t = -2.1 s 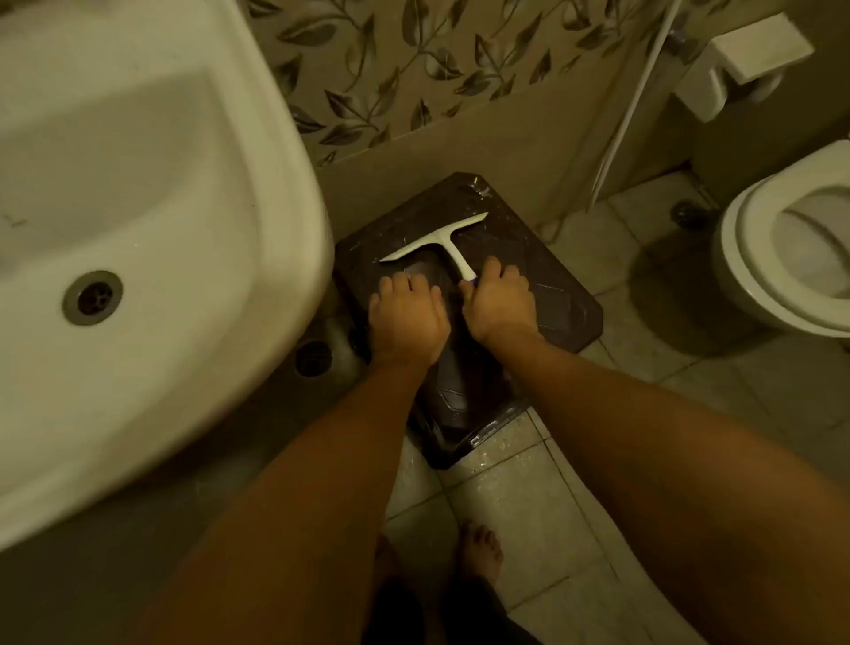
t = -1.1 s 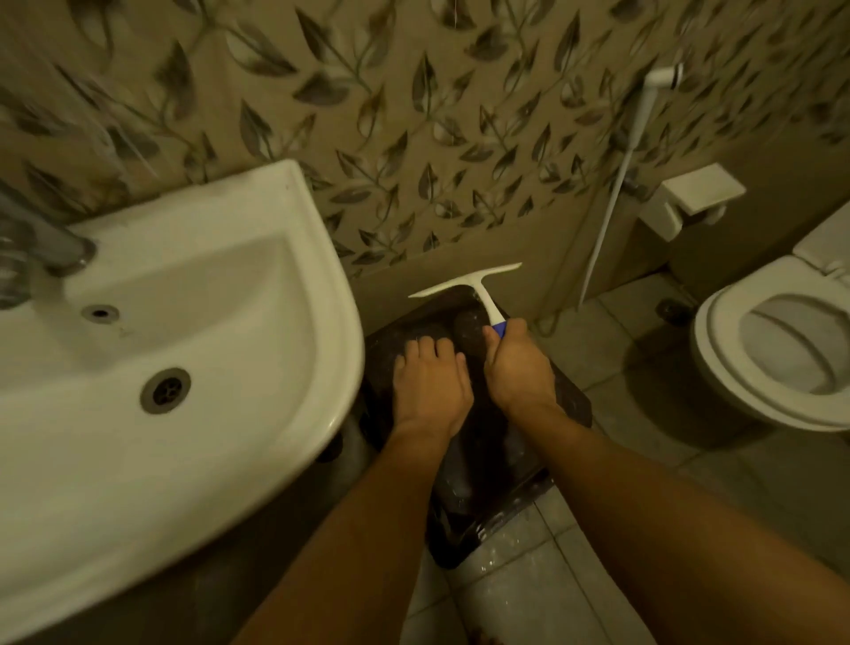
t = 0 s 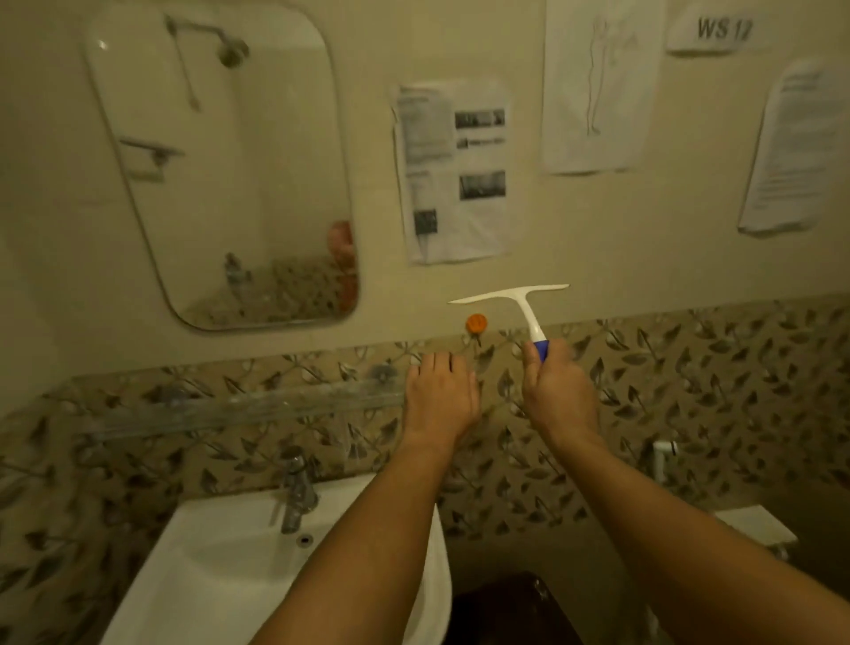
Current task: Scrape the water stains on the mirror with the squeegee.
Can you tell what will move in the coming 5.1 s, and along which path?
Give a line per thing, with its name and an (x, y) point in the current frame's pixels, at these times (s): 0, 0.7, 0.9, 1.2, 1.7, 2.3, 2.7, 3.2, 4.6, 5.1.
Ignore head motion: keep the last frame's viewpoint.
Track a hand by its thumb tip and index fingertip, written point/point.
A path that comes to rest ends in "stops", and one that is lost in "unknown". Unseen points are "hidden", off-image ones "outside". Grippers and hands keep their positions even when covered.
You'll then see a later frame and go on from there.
white squeegee with blue handle: (527, 311) (363, 76) (314, 41) (258, 4) (248, 8) (248, 16) (254, 16) (262, 47) (237, 4) (256, 76)
left hand: (470, 371)/(457, 369) (267, 230)/(259, 207) (220, 211)/(209, 182) (205, 206)/(190, 164) (231, 219)/(219, 159) (218, 210)/(215, 156) (217, 211)/(216, 155) (225, 218)/(220, 161) (226, 209)/(222, 169) (226, 211)/(219, 158)
right hand: (530, 344)/(542, 361) (371, 138)/(386, 127) (311, 97)/(331, 83) (253, 55)/(279, 39) (243, 44)/(266, 20) (247, 52)/(265, 27) (253, 49)/(271, 30) (259, 86)/(276, 67) (240, 25)/outside (255, 100)/(265, 60)

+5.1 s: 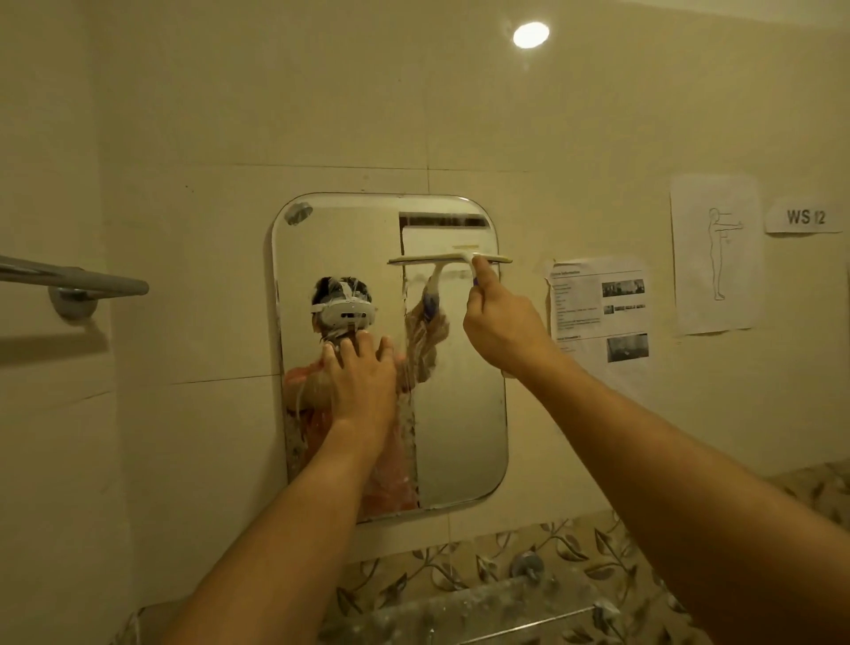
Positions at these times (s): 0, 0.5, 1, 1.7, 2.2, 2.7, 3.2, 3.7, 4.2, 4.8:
white squeegee with blue handle: (473, 263) (487, 296) (465, 200) (478, 279) (492, 328) (418, 192) (406, 198) (405, 268) (409, 325) (349, 205)
left hand: (382, 384)/(383, 329) (386, 381)/(385, 331) (383, 382)/(383, 337) (382, 393)/(382, 335) (379, 390)/(380, 333) (382, 381)/(380, 333) (381, 381)/(379, 333) (383, 387)/(378, 338) (358, 415)/(366, 376) (327, 403)/(327, 354)
right hand: (475, 286)/(478, 249) (493, 314)/(491, 276) (472, 212)/(469, 182) (481, 306)/(486, 265) (498, 357)/(499, 316) (421, 220)/(424, 177) (408, 231)/(415, 183) (399, 308)/(415, 257) (403, 369)/(419, 316) (349, 238)/(358, 191)

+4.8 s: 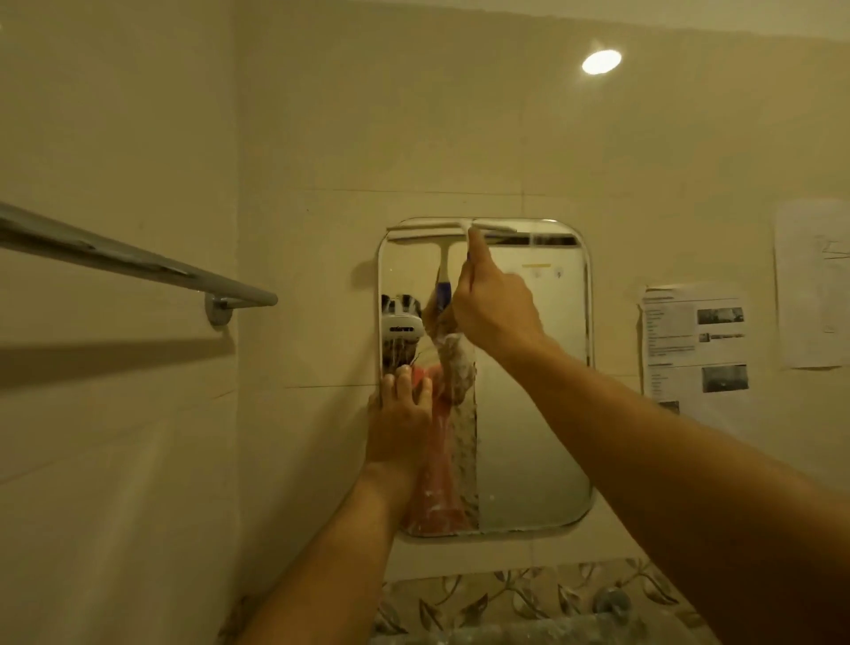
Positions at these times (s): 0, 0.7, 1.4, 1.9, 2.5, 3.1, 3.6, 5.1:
white squeegee with blue handle: (469, 230) (454, 297) (454, 302) (434, 242) (425, 350) (469, 226) (474, 284) (560, 277)
left hand: (422, 415)/(423, 369) (420, 415)/(419, 373) (415, 414)/(415, 378) (407, 422)/(416, 380) (429, 415)/(412, 376) (406, 424)/(409, 396) (418, 423)/(411, 392) (429, 430)/(439, 373)
right hand: (468, 261)/(476, 217) (446, 347)/(463, 290) (445, 350)/(464, 297) (429, 288)/(440, 230) (410, 402)/(435, 346) (467, 255)/(477, 210) (464, 327)/(482, 272) (562, 293)/(565, 259)

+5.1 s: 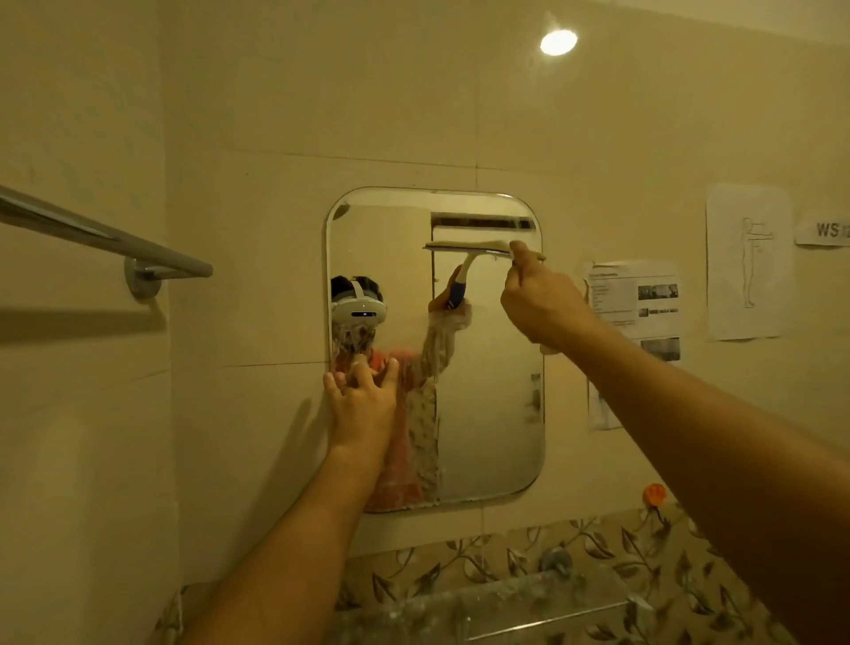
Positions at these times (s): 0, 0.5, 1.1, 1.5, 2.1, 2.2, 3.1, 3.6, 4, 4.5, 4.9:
white squeegee with blue handle: (510, 249) (525, 311) (538, 214) (543, 295) (541, 190) (539, 192) (538, 348) (488, 210) (471, 215) (481, 332) (479, 336)
right hand: (512, 265)/(515, 232) (529, 328)/(530, 295) (545, 231)/(542, 199) (544, 322)/(547, 285) (547, 202)/(548, 174) (545, 207)/(547, 179) (536, 381)/(545, 343) (492, 235)/(494, 196) (469, 253)/(476, 202) (478, 376)/(492, 324) (482, 377)/(489, 327)

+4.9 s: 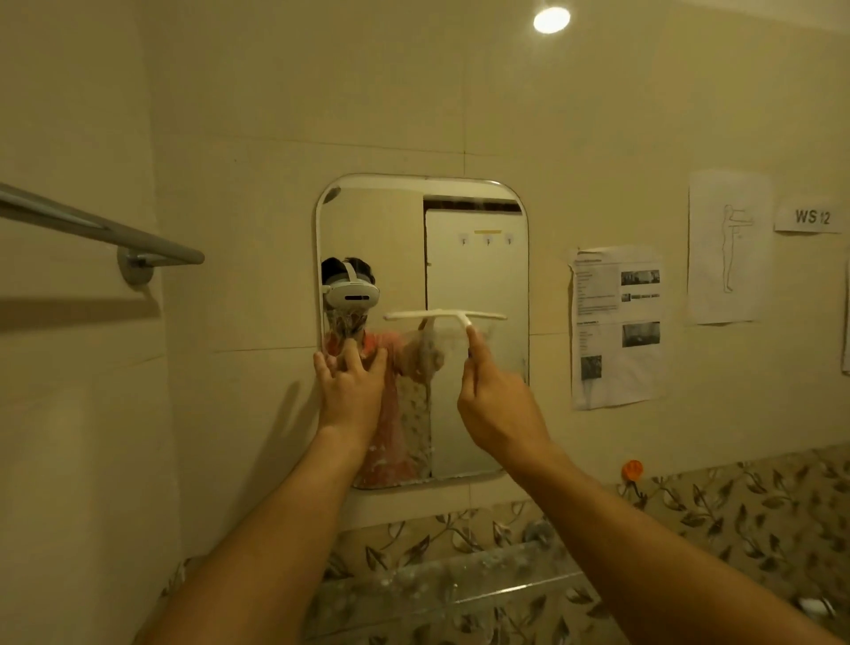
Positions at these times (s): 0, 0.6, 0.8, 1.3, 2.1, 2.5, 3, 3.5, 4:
white squeegee with blue handle: (465, 321) (397, 172) (397, 188) (399, 296) (373, 194) (367, 197) (361, 279) (354, 360) (379, 203)
left hand: (372, 384)/(381, 333) (363, 390)/(378, 343) (364, 400)/(377, 355) (390, 391)/(375, 338) (341, 421)/(354, 380) (347, 431)/(354, 379) unknown
right hand: (467, 360)/(475, 313) (398, 209)/(405, 162) (395, 239)/(405, 179) (384, 350)/(412, 293) (371, 235)/(385, 182) (362, 240)/(373, 187) unknown

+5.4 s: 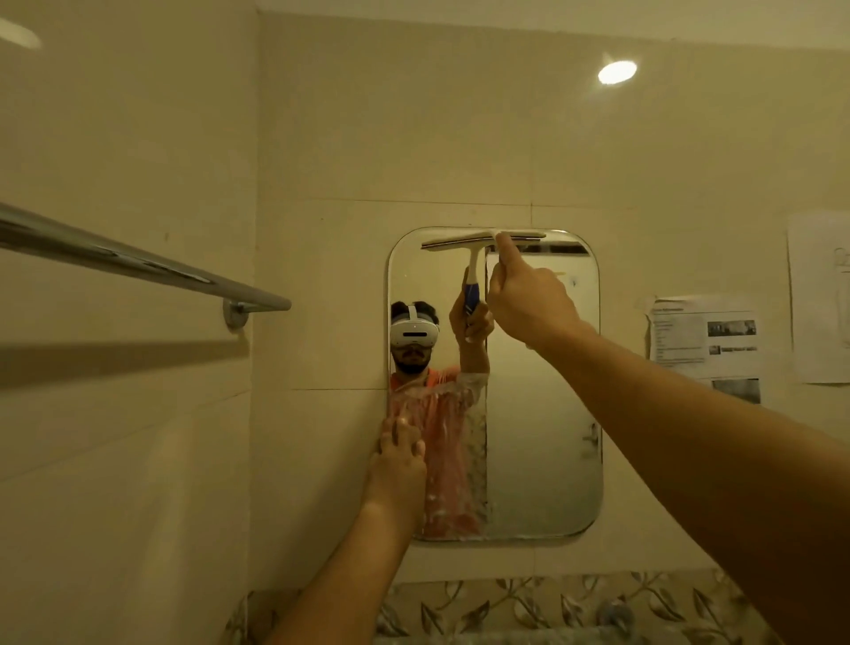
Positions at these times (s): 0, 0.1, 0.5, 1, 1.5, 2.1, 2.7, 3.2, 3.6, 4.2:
white squeegee with blue handle: (497, 239) (498, 250) (476, 354) (472, 441) (448, 296) (433, 373) (431, 460) (428, 492) (432, 429) (439, 529)
left hand: (420, 501)/(415, 424) (420, 503)/(414, 426) (427, 498)/(420, 427) (422, 525)/(417, 438) (426, 539)/(415, 462) (413, 542)/(406, 470) (349, 417)/(386, 362) (354, 418)/(388, 366) (356, 420)/(393, 377) (374, 434)/(394, 379)
right hand: (498, 270)/(502, 228) (497, 286)/(503, 242) (462, 402)/(484, 348) (452, 499)/(485, 443) (443, 340)/(460, 285) (423, 432)/(443, 372) (422, 525)/(443, 461) (425, 549)/(445, 486) (425, 489)/(442, 427) (438, 603)/(456, 537)

